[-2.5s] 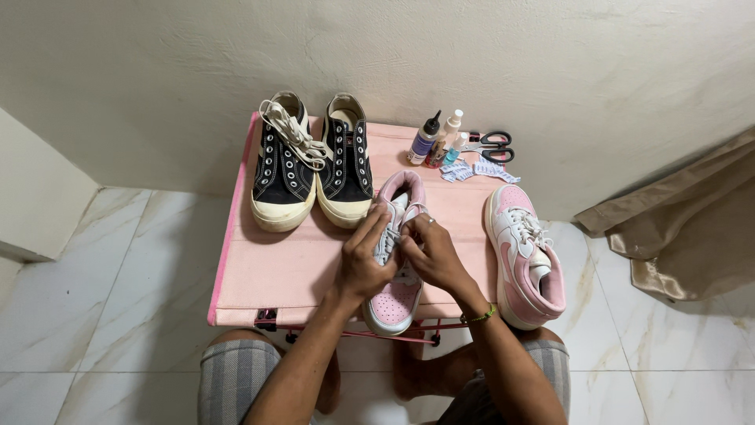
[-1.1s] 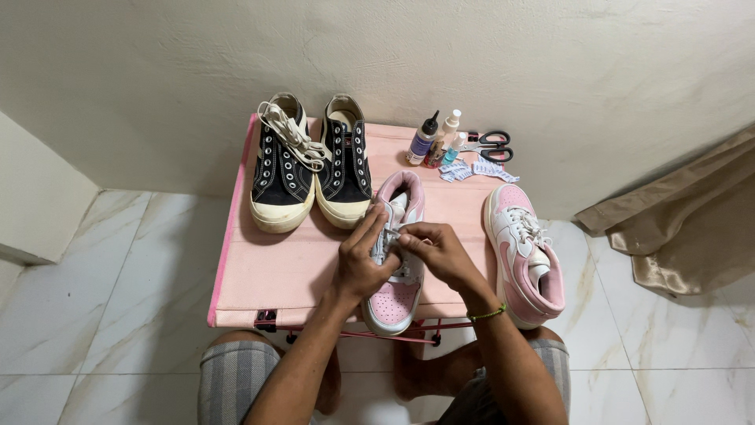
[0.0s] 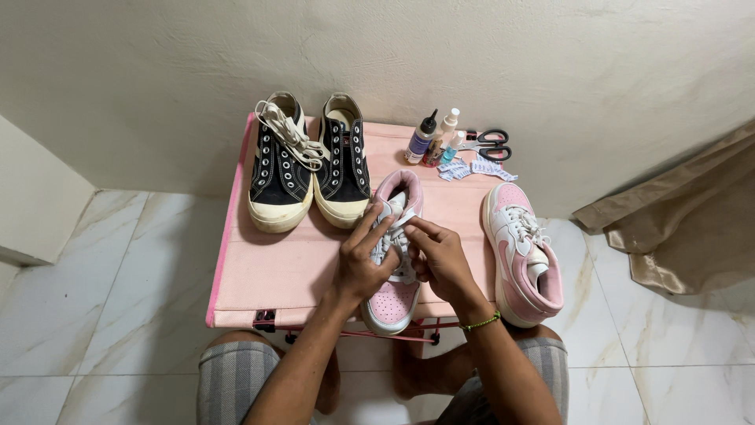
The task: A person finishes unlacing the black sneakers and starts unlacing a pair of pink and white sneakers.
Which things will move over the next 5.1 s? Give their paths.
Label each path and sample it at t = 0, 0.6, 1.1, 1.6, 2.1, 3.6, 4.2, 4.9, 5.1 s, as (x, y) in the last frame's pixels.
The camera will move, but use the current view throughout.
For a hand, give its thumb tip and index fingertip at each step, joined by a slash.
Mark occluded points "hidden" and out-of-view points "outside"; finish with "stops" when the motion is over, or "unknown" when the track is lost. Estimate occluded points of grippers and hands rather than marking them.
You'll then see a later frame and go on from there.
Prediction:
right hand: (407, 229)/(404, 219) (412, 220)/(412, 218) (413, 218)/(414, 219) (418, 219)/(413, 226) (406, 230)/(415, 199) (403, 234)/(411, 238) (396, 240)/(401, 233) (397, 228)/(398, 235) (411, 218)/(403, 228)

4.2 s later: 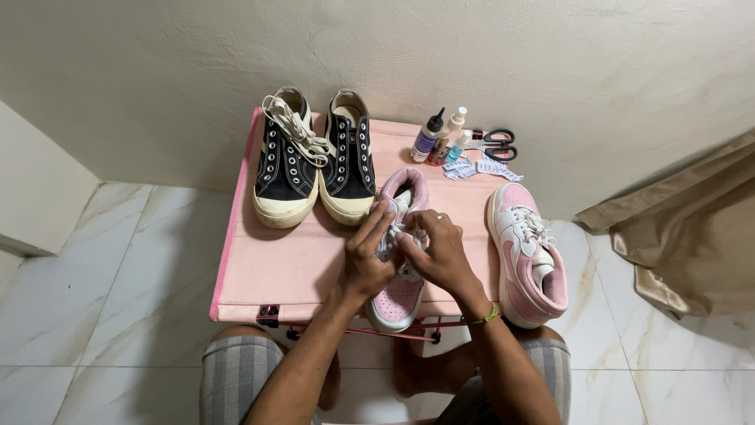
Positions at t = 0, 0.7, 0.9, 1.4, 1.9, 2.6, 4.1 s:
white shoelace of pink sneaker: (395, 236) (396, 237) (402, 237) (413, 233) (402, 226) (403, 232) (393, 239)
left hand: (398, 241)/(395, 210) (396, 242)/(393, 210) (396, 243)/(392, 209) (394, 243)/(397, 213) (400, 232)/(398, 224) (398, 230)/(399, 222) (382, 220)/(397, 196)
right hand: (401, 237)/(405, 230) (402, 226)/(402, 233) (416, 216)/(408, 226) (451, 198)/(442, 202) (437, 217)/(443, 180) (415, 225)/(407, 204) (392, 238)/(417, 222)

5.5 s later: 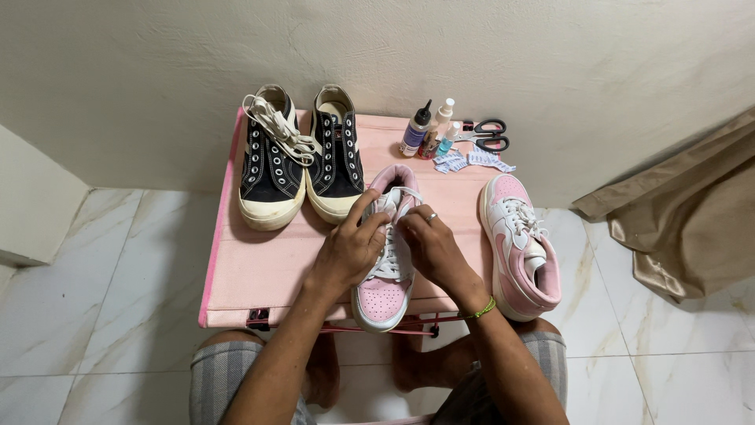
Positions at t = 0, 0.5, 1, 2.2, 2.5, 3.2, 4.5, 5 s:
left hand: (383, 227)/(390, 220) (389, 240)/(389, 228) (376, 220)/(388, 221) (399, 238)/(388, 228) (388, 232)/(389, 225) (391, 238)/(393, 219) (386, 228)/(373, 194) (388, 233)/(384, 205)
right hand: (402, 226)/(398, 228) (410, 222)/(405, 205) (409, 224)/(417, 209) (406, 232)/(404, 227) (400, 229)/(393, 229) (395, 230)/(392, 227) (408, 232)/(409, 222) (405, 228)/(404, 227)

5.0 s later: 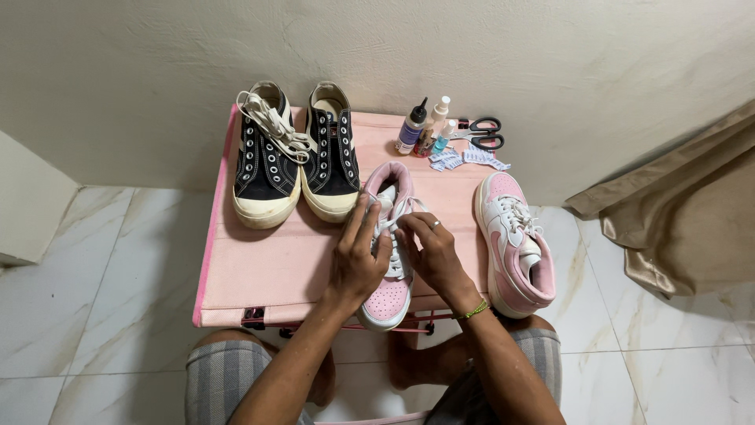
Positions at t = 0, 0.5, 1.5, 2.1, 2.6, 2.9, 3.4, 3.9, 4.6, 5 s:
left hand: (384, 230)/(380, 202) (374, 230)/(380, 205) (381, 264)/(384, 213) (392, 243)/(389, 205) stops
right hand: (401, 225)/(400, 224) (399, 225)/(397, 223) (402, 269)/(406, 234) (399, 231)/(400, 224) (414, 227)/(413, 223) (400, 224)/(402, 223) (400, 231)/(409, 222) (407, 225)/(407, 222) (405, 229)/(419, 206) (405, 228)/(427, 204)

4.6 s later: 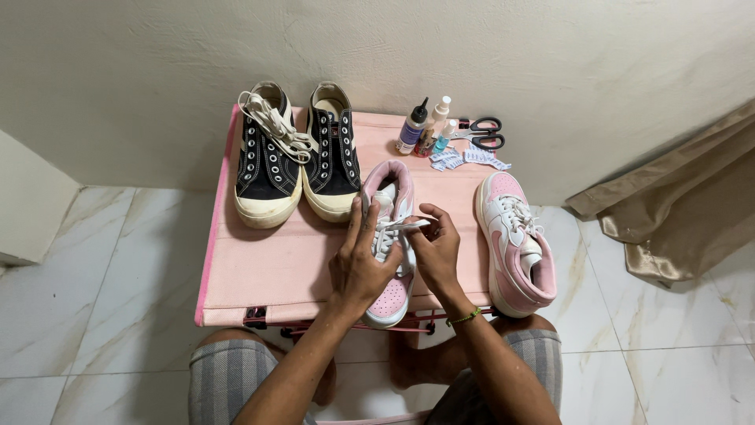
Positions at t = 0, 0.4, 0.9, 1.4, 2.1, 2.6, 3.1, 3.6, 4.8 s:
white shoelace of pink sneaker: (395, 230) (397, 232) (400, 230) (416, 226) (383, 245) (379, 245) (382, 235) (384, 232) (391, 226)
left hand: (396, 246)/(377, 201) (395, 246)/(378, 201) (395, 245)/(377, 200) (394, 246)/(377, 202) (370, 222)/(383, 207) (383, 270)/(380, 200) (383, 247)/(373, 203) stops
right hand: (405, 228)/(420, 206) (405, 228)/(428, 204) (404, 223)/(424, 204) (442, 208)/(473, 195) (397, 243)/(393, 234) (384, 238)/(384, 240) (372, 242)/(372, 247) (376, 243)/(378, 246) (376, 240)/(374, 240)

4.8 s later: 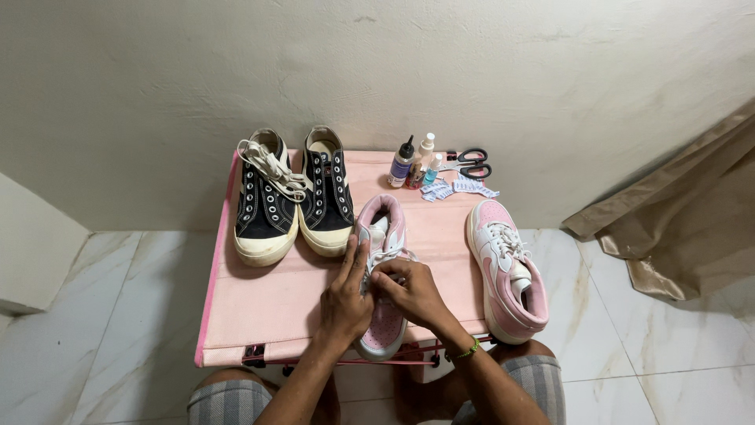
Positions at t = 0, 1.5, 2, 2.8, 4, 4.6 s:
right hand: (371, 273)/(369, 274) (378, 275)/(388, 301) (382, 262)/(386, 268) (379, 258)/(381, 254) (377, 260)/(379, 264) (405, 244)/(415, 216)

